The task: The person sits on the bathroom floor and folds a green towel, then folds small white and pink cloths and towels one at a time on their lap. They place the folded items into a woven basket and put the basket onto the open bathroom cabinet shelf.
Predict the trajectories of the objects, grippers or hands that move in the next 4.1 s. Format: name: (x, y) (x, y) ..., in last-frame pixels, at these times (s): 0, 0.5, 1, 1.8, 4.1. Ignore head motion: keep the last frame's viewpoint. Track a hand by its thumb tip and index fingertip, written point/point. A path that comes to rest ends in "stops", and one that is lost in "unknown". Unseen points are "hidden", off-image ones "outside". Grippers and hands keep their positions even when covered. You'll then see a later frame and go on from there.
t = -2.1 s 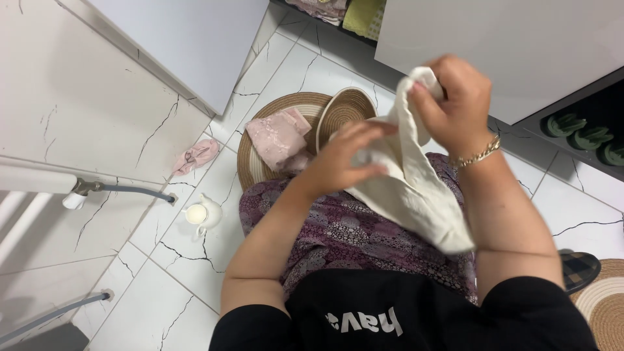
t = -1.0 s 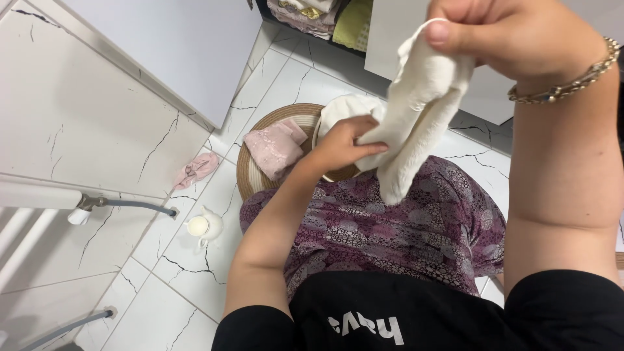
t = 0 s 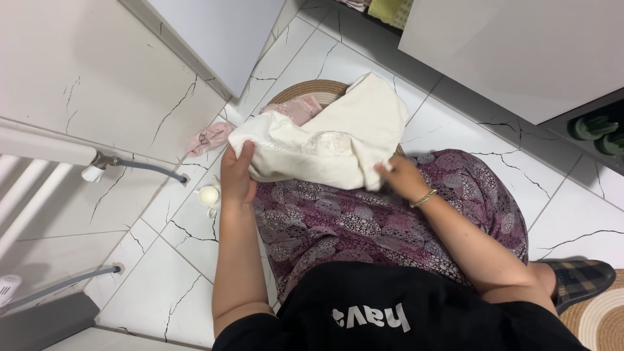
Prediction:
white embroidered towel: (327, 144) (381, 67) (377, 166) (375, 163) (384, 132)
left hand: (246, 142)/(250, 132) (229, 89)/(232, 74) (290, 195)/(286, 196) (301, 171)/(292, 169) (157, 84)/(136, 54)
right hand: (376, 166)/(387, 179) (555, 38)/(546, 33) (467, 190)/(472, 201) (450, 160)/(458, 163) outside

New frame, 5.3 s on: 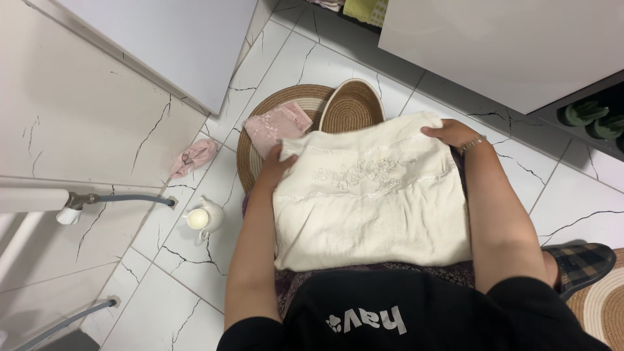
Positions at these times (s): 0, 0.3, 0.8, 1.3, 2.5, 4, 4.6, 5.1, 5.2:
white embroidered towel: (369, 200) (370, 175) (365, 196) (374, 177) (263, 140) (352, 145) (355, 163) (352, 165) (356, 176)
left hand: (300, 159)/(294, 148) (274, 152)/(265, 129) (270, 185)/(269, 171) (253, 162)/(230, 167) (161, 98)/(148, 93) (193, 169)/(202, 177) (248, 158)/(249, 154) (262, 185)/(266, 175) (261, 196)/(266, 187)
right hand: (420, 134)/(429, 137) (463, 119)/(461, 116) (455, 159)/(450, 149) (518, 103)/(517, 94) (389, 136)/(382, 128) (538, 138)/(548, 135) (452, 126)/(454, 116) (452, 146)/(443, 143) (455, 160)/(445, 156)

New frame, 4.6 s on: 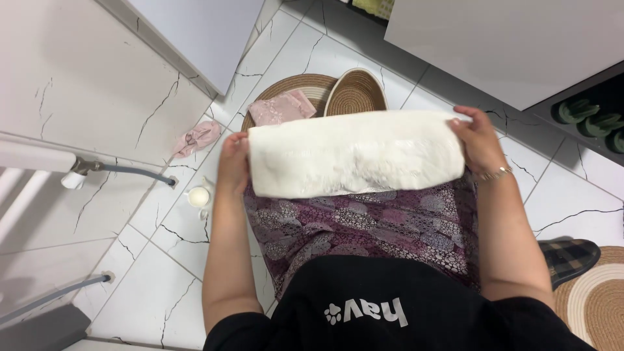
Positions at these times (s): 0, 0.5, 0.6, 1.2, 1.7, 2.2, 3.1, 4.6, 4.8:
white embroidered towel: (356, 153) (352, 156) (356, 166) (363, 176) (359, 172) (450, 121) (394, 137) (325, 145) (322, 145)
left hand: (249, 143)/(250, 141) (262, 172)/(265, 162) (260, 183)/(265, 174) (363, 147)/(362, 144) (370, 149)/(360, 142) (369, 98)/(371, 83) (419, 99)/(430, 76) (288, 166)/(282, 140) (285, 151)/(280, 143)
right hand: (452, 120)/(453, 111) (451, 141)/(442, 137) (453, 154)/(443, 150) (440, 187)/(441, 170) (437, 181)/(446, 167) (546, 101)/(506, 84) (456, 77)/(465, 42) (378, 177)/(368, 155) (372, 165)/(367, 159)

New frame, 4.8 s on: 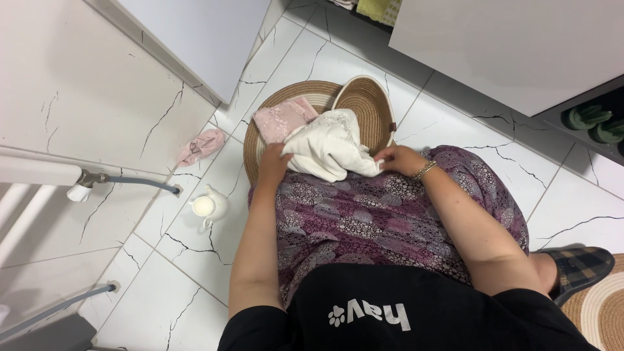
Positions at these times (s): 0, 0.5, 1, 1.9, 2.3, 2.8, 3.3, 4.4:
white embroidered towel: (329, 148) (361, 119) (368, 172) (360, 169) (368, 173) (368, 171) (372, 170) (372, 141)
left hand: (291, 155)/(286, 147) (261, 163)/(273, 157) (299, 153)/(292, 155) (273, 190)/(262, 169) (281, 180)/(275, 164) (300, 168)/(280, 146) (303, 161)/(287, 149) (276, 147)/(267, 117)
right hand: (379, 168)/(374, 162) (478, 134)/(479, 130) (443, 169)/(452, 171) (444, 181)/(464, 167) (456, 198)/(464, 187) (433, 167)/(442, 148) (439, 150)/(460, 150) (459, 148)/(472, 116)

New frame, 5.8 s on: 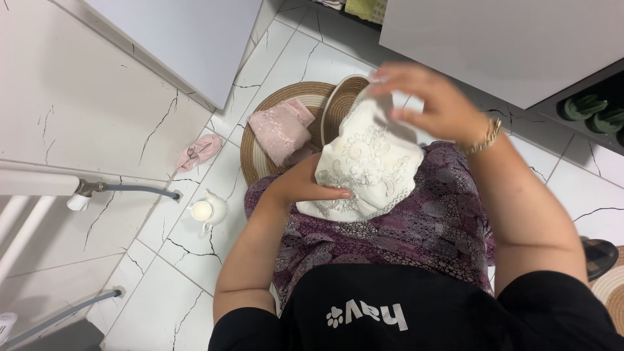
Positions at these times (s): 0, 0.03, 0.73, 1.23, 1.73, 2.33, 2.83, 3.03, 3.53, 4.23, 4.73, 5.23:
white embroidered towel: (369, 166) (368, 165) (350, 122) (349, 134) (354, 126) (380, 78) (363, 87) (363, 82) (359, 76) (352, 88) (354, 82) (350, 86)
left hand: (347, 197)/(354, 161) (347, 195)/(353, 159) (316, 130)/(298, 104) (310, 138)/(326, 127) (332, 126)/(330, 120) (356, 113)/(339, 91) (362, 118)/(349, 85) (365, 126)/(355, 91) (357, 124)/(356, 89) (330, 132)/(327, 100) (336, 130)/(321, 103) (331, 135)/(324, 105)
right hand: (389, 120)/(373, 92) (390, 130)/(366, 102) (381, 132)/(378, 111) (377, 147)/(351, 123) (385, 132)/(379, 107) (378, 100)/(401, 86) (362, 98)/(372, 97) (366, 89)/(374, 90) (357, 129)/(375, 94) (355, 120)/(374, 83) (358, 112)/(380, 100) (354, 119)/(377, 90)

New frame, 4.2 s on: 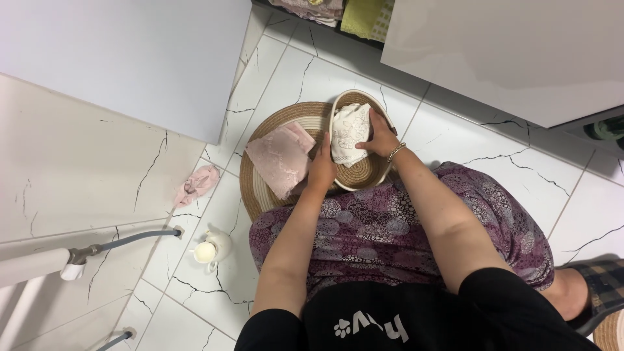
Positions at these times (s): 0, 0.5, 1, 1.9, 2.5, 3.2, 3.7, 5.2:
white embroidered towel: (350, 134) (352, 133) (349, 129) (346, 161) stops
pink lace-trimmed towel: (281, 158) (281, 158) (281, 158) (297, 162) (351, 190) (311, 293) (361, 255) (374, 225)
left hand: (330, 163)/(324, 131) (336, 161)/(318, 134) (331, 165)/(321, 135) (296, 172)/(287, 163) (326, 190)/(329, 184) (342, 272)/(352, 259) (309, 273)/(308, 235) (278, 243)/(273, 228)
right hand: (355, 149)/(373, 107) (358, 145)/(381, 127) (354, 147)/(376, 114) (350, 163)/(354, 142) (381, 167)/(349, 154) (393, 214)/(370, 129) (404, 222)/(406, 203) (465, 211)/(470, 190)

